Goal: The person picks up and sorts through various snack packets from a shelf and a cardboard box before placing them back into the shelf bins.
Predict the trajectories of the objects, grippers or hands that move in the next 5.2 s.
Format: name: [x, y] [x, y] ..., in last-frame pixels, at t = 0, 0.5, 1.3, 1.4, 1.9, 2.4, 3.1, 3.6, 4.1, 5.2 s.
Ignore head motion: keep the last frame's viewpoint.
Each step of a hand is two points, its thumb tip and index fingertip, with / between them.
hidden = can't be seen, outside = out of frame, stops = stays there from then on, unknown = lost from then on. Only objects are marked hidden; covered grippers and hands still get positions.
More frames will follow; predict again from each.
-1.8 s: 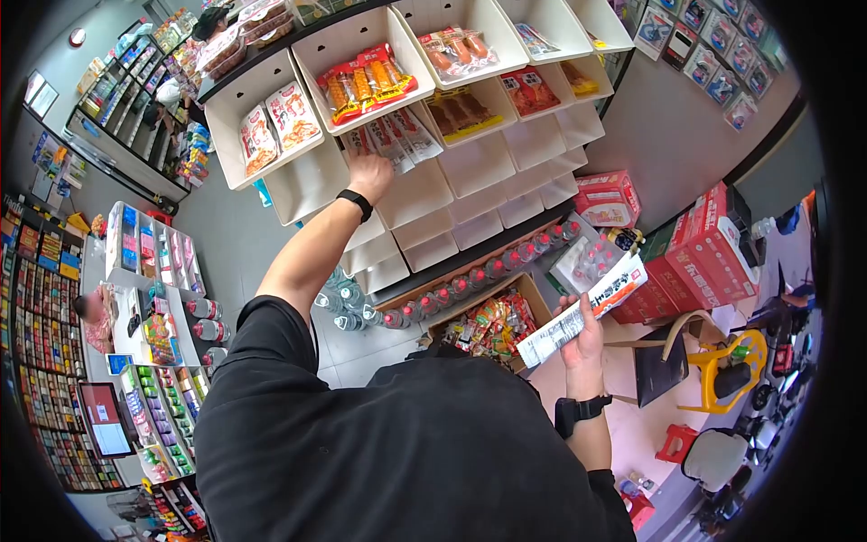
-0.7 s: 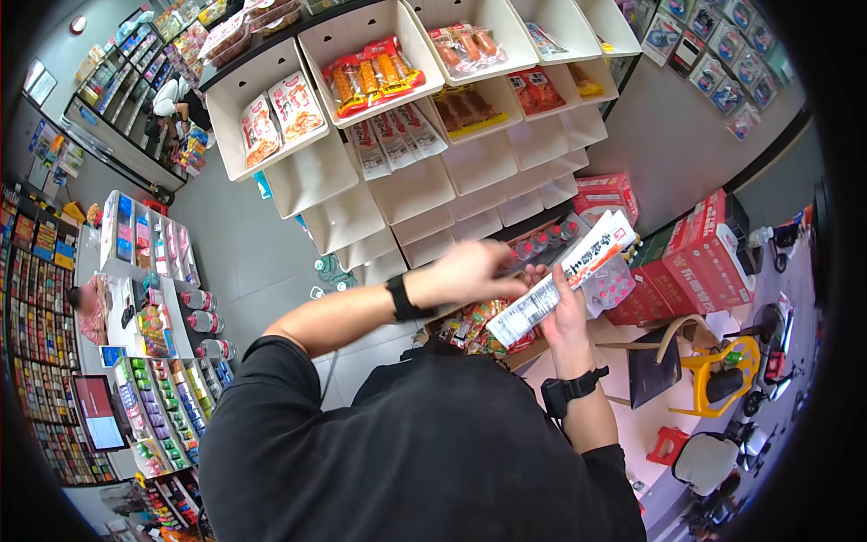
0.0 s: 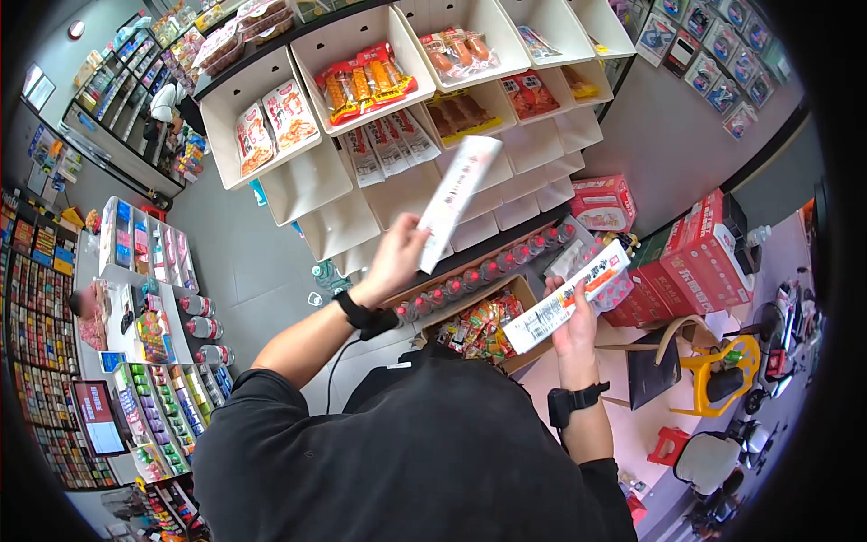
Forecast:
long white snack packets: [568, 297] [570, 308] [563, 293] [555, 283] [537, 286] [560, 299] [565, 307] [553, 282] [404, 165] [392, 139]
long white snack packet: [454, 201] [396, 130] [399, 141] [399, 141] [399, 141] hidden hidden hidden hidden hidden
long white snack packet: hidden hidden hidden hidden [525, 279] [403, 174] [370, 144] [370, 152] hidden hidden
left hand: [426, 230]/[427, 226] [397, 149]/[394, 147] [484, 208]/[468, 199] [523, 286]/[509, 276] [511, 298]/[513, 286] [401, 185]/[391, 186] [385, 160]/[381, 149] [517, 294]/[510, 273] [406, 176]/[397, 177] [402, 149]/[385, 127]
right hand: [584, 281]/[567, 275] [586, 291]/[572, 288] [575, 280]/[559, 277] [569, 269]/[551, 265] [549, 268]/[530, 260] [571, 282]/[558, 279] [578, 291]/[558, 294] [563, 270]/[551, 259] [572, 294]/[551, 289] [593, 334]/[572, 329]

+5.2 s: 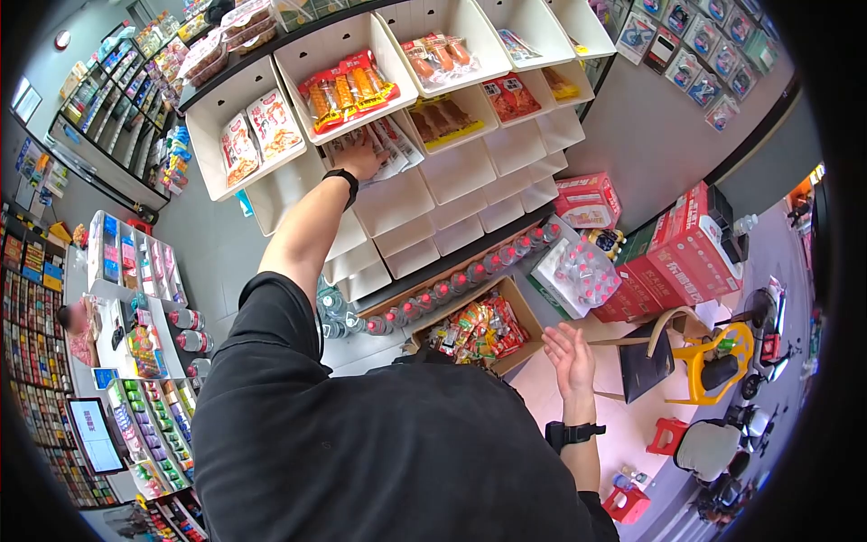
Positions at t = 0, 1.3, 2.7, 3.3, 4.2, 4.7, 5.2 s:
left hand: [386, 155]/[368, 135] [411, 352]/[409, 338] [471, 365]/[472, 363] [472, 356]/[469, 353] [465, 347]/[467, 345] [471, 342]/[469, 338] [483, 330]/[484, 329]
right hand: [583, 330]/[562, 326] [576, 335]/[562, 337] [467, 371]/[463, 375] [492, 337]/[497, 337] [502, 322]/[509, 318] [495, 324]/[499, 318] [482, 337]/[481, 331]

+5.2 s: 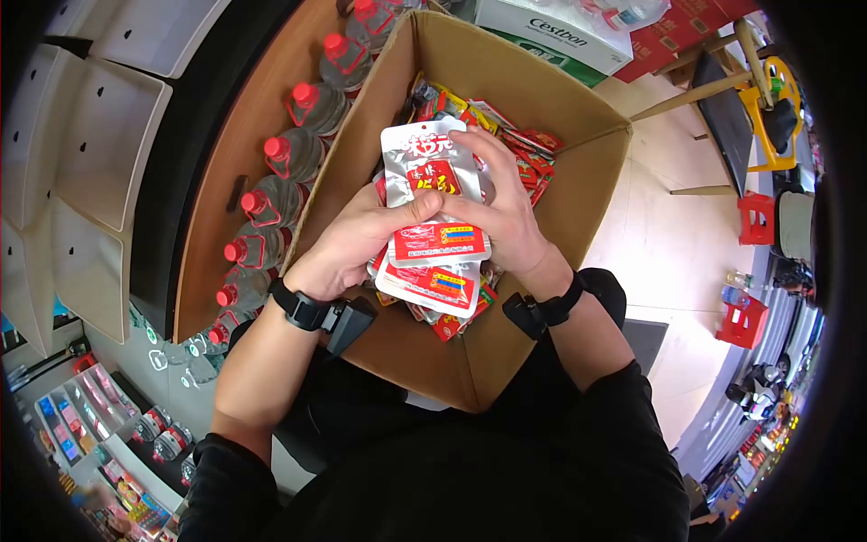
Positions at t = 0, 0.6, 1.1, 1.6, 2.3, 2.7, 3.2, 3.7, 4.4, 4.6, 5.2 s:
stack of silver and red snack pouches: [433, 203] [416, 165] [430, 174] [422, 150] [427, 146] [450, 154] [472, 192] [505, 165] [465, 187] [459, 180] [465, 216]
left hand: [434, 188]/[441, 182] [435, 183]/[413, 145] [412, 160]/[406, 140] [389, 149]/[381, 124] [385, 144]/[379, 120] [396, 158]/[392, 130] [448, 198]/[438, 183] [447, 211]/[438, 171] [427, 205]/[421, 193] [420, 170]/[411, 167] [439, 203]/[423, 193]
right hand: [450, 216]/[431, 197] [472, 174]/[440, 155] [457, 178]/[441, 151] [474, 166]/[462, 141] [462, 181]/[460, 151] [498, 155]/[500, 127] [545, 159]/[493, 127] [518, 150]/[534, 119] [468, 191]/[456, 158] [466, 201]/[458, 164] [452, 195]/[452, 167]

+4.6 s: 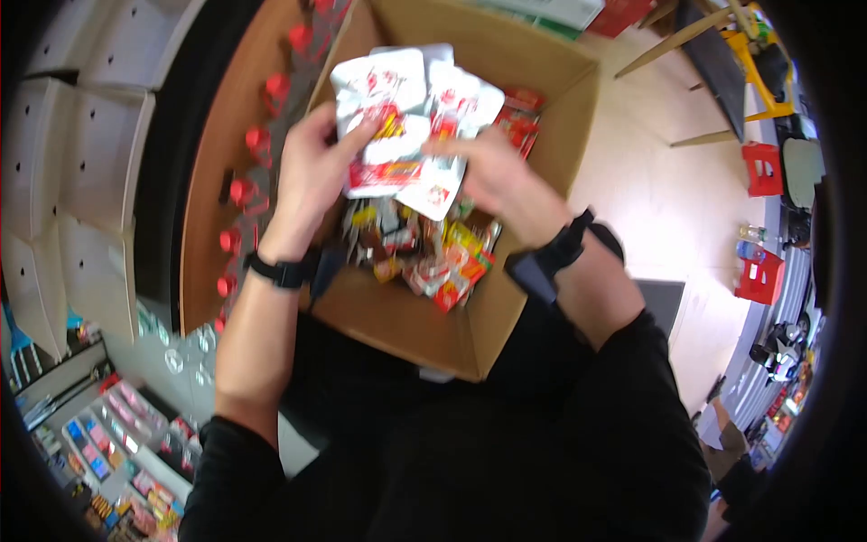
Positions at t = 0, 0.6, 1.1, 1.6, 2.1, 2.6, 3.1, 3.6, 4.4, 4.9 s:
stack of silver and red snack pouches: [409, 129] [425, 161] [468, 117] [476, 130] [469, 128] [463, 129] [454, 135] [462, 136] [465, 161] [474, 147]
left hand: [373, 127]/[368, 127] [401, 159]/[386, 152] [341, 147]/[330, 140] [366, 246]/[357, 214] [358, 220]/[366, 200] [379, 215]/[377, 215] [368, 212]/[367, 211] [359, 220]/[353, 219] [403, 248]/[397, 244] [392, 225]/[401, 218]
right hand: [422, 150]/[414, 119] [409, 146]/[407, 121] [476, 82]/[480, 56] [478, 86]/[484, 57] [469, 84]/[476, 55] [465, 87]/[467, 58] [453, 93]/[457, 63] [459, 97]/[461, 65] [476, 96]/[472, 64] [499, 76]/[500, 53]

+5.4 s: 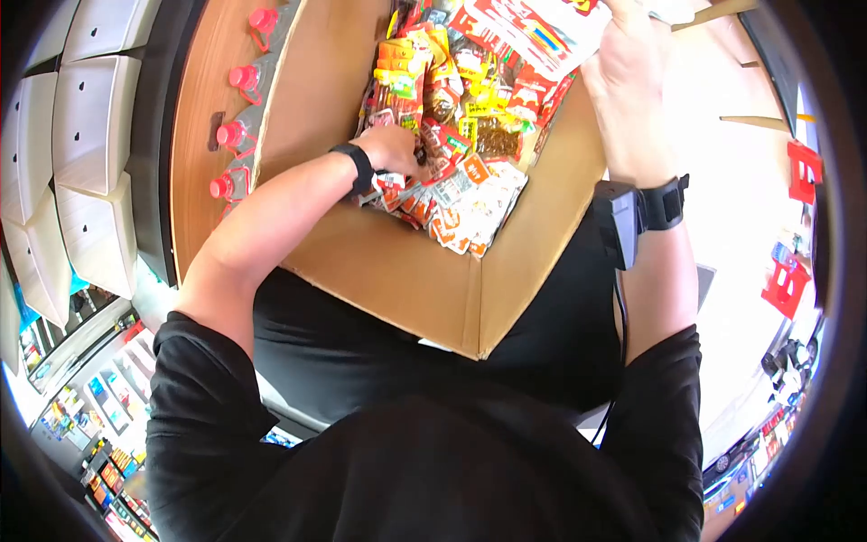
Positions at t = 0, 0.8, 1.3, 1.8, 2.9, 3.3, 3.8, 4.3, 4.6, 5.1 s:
stack of silver and red snack pouches: [539, 24] outside outside outside outside [449, 46] [428, 75] [409, 59] [396, 48] [403, 51]
silver and red snack pouch: hidden [408, 82] [418, 80] [425, 101] [450, 79] [336, 63] [342, 35] [327, 39] [389, 32] [400, 41]
left hand: [430, 185]/[396, 153] [456, 203]/[476, 190] [405, 96]/[394, 71] [403, 111]/[408, 93] [423, 89]/[429, 67] [346, 102]/[328, 26] [339, 58]/[324, 7] [339, 53]/[325, 32] [379, 81]/[341, 35] [408, 108]/[346, 11]
right hand: outside outside outside outside outside [415, 46]/[402, 14] [392, 73]/[396, 45] [393, 72]/[394, 37] [376, 77]/[382, 42] [380, 86]/[391, 47]

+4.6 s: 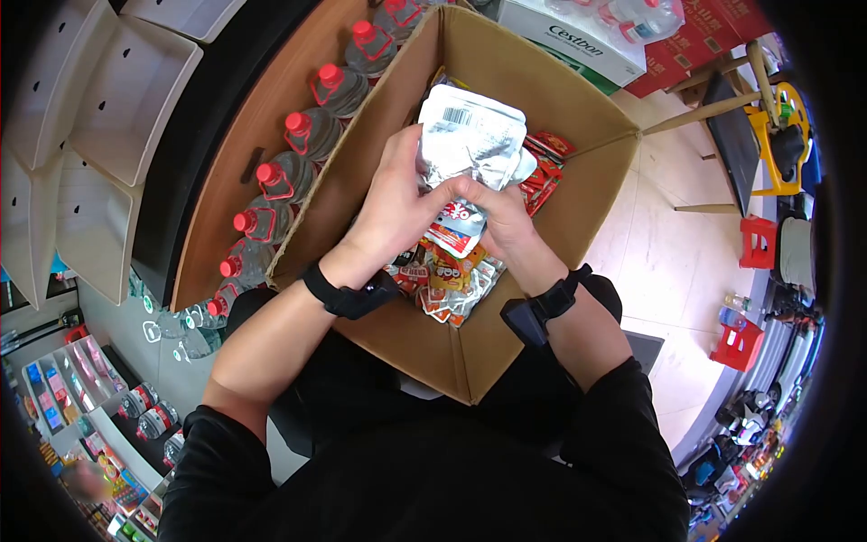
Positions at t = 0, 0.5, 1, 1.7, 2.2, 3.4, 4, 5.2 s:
stack of silver and red snack pouches: [471, 160] [477, 164] [539, 132] [566, 131] [559, 138] [624, 126] [607, 121] [601, 153]
silver and red snack pouch: [470, 146] [476, 156] [536, 132] [564, 131] [557, 138] [622, 125] [604, 121] [599, 153]
left hand: [454, 181]/[431, 134] [472, 207]/[449, 121] [398, 118]/[384, 100] [424, 137]/[417, 132] [429, 150]/[423, 140] [413, 247]/[381, 203] [444, 246]/[435, 204] [440, 227]/[450, 215]
right hand: [459, 180]/[456, 149] [454, 186]/[459, 153] [538, 129]/[536, 105] [571, 117]/[578, 97] [567, 121]/[574, 92] [620, 116]/[643, 112] [602, 112]/[624, 103] [591, 114]/[605, 101]

